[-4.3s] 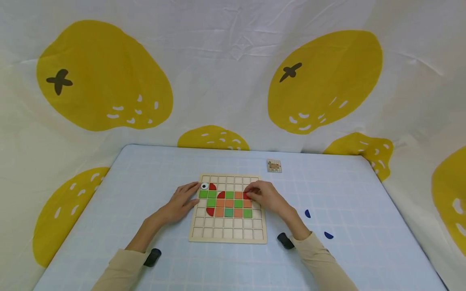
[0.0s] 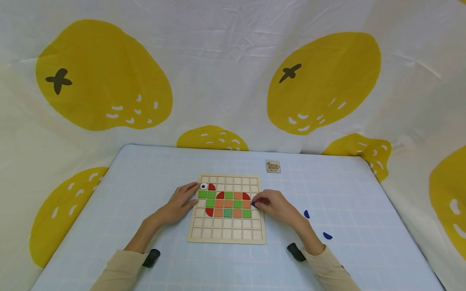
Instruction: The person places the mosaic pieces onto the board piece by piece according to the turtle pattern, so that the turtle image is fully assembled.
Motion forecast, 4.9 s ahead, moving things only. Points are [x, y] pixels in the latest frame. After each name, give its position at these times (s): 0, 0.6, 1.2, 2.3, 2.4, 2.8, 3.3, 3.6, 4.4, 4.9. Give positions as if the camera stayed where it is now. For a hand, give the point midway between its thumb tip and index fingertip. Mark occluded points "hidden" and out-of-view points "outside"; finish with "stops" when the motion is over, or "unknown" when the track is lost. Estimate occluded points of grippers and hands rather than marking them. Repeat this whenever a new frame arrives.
blue semicircle tile: [307, 214] [307, 214] hidden [307, 212] [307, 212] [304, 211] [299, 210] [291, 206] [268, 203] [251, 209]
right hand: [253, 206] [254, 205] [271, 202] [302, 213] [302, 213] [303, 213] [300, 211] [292, 209] [267, 206] [251, 213]

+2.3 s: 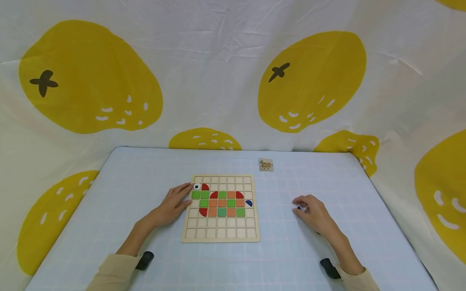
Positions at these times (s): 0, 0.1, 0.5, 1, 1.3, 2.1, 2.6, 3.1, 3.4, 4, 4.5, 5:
blue semicircle tile: [299, 209] [299, 209] [297, 208] [292, 207] [284, 203] [261, 201] [244, 208] [233, 217] [229, 224] stops
right hand: [295, 209] [295, 210] [296, 210] [293, 208] [284, 206] [261, 204] [244, 211] [231, 220] [227, 227] [228, 227] [240, 224] [261, 219]

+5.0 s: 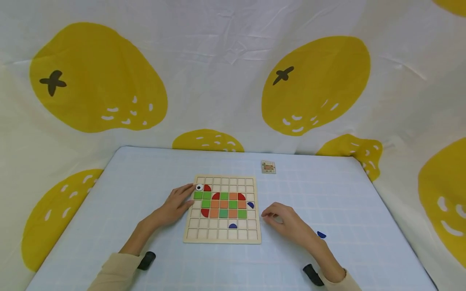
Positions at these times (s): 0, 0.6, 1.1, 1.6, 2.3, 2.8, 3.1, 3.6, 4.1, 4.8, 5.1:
blue semicircle tile: [321, 234] [321, 234] [321, 234] [321, 234] [318, 234] [306, 224] [297, 218] [279, 209] [260, 205] [232, 209] [222, 212]
right hand: [263, 221] [288, 220] [304, 227] [313, 234] [316, 232] [305, 227] [296, 221] [278, 213] [260, 209] [231, 213] [221, 215]

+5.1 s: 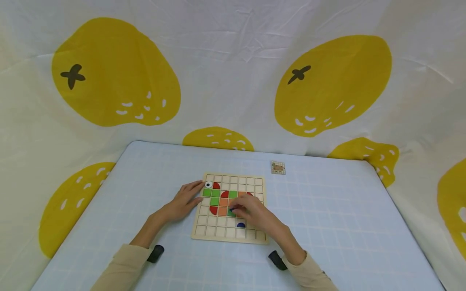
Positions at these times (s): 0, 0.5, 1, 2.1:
blue semicircle tile: [231, 210] [220, 218] [220, 223] [222, 224]
right hand: [229, 214] [218, 222] [216, 226] [240, 202]

